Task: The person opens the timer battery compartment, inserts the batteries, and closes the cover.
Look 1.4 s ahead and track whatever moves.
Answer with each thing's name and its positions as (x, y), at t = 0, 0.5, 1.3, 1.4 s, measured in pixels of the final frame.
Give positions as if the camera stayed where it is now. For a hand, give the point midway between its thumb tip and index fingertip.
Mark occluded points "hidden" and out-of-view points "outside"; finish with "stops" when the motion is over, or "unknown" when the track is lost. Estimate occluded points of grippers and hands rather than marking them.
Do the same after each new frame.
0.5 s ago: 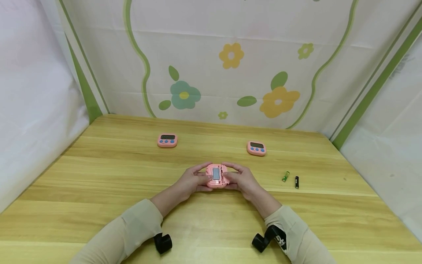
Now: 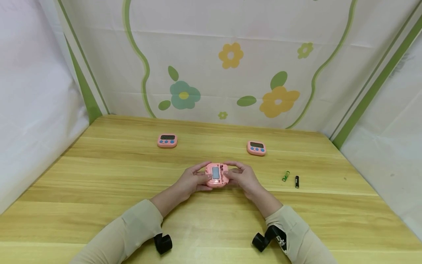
pink battery cover: (226, 174) (227, 172) (252, 162) (260, 159)
right hand: (225, 170) (229, 167) (257, 158) (265, 157)

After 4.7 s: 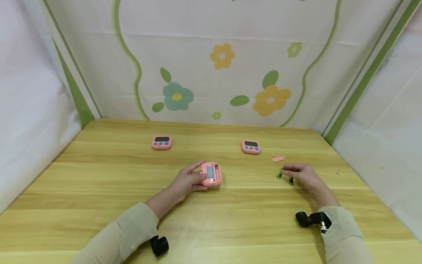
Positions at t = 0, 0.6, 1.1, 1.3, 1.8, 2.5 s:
green battery: (280, 174) (280, 174) (278, 173) (278, 173) (279, 169) (266, 157)
right hand: (285, 170) (283, 170) (282, 174) (282, 174) (284, 171) (270, 161)

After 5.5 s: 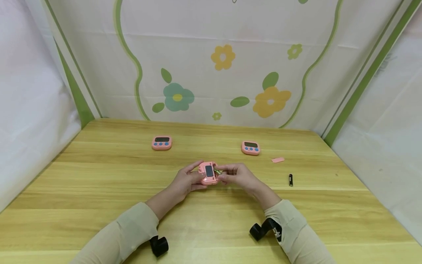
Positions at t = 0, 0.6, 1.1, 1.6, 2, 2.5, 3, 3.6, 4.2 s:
right hand: (217, 174) (216, 172) (216, 174) (216, 174) (217, 174) (216, 172) (219, 169) (238, 161) (265, 153)

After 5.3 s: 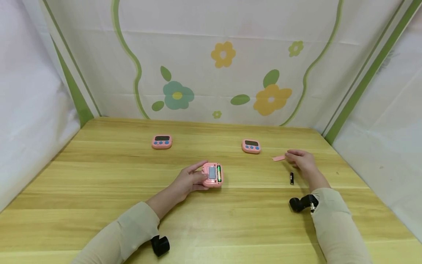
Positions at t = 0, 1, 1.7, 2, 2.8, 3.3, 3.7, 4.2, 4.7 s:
right hand: (289, 153) (283, 157) (282, 156) (277, 155) (276, 159) stops

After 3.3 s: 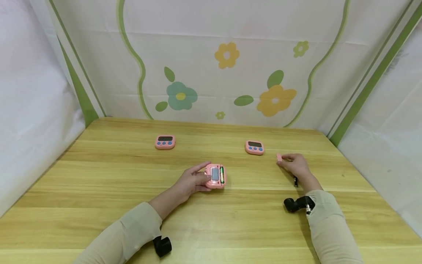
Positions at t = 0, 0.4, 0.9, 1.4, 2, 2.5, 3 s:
pink battery cover: (280, 158) (277, 158) (277, 159) (277, 160) (276, 159) (278, 157) (270, 154)
right hand: (282, 160) (283, 161) (283, 162) (283, 162) (283, 162) (282, 158) (272, 155)

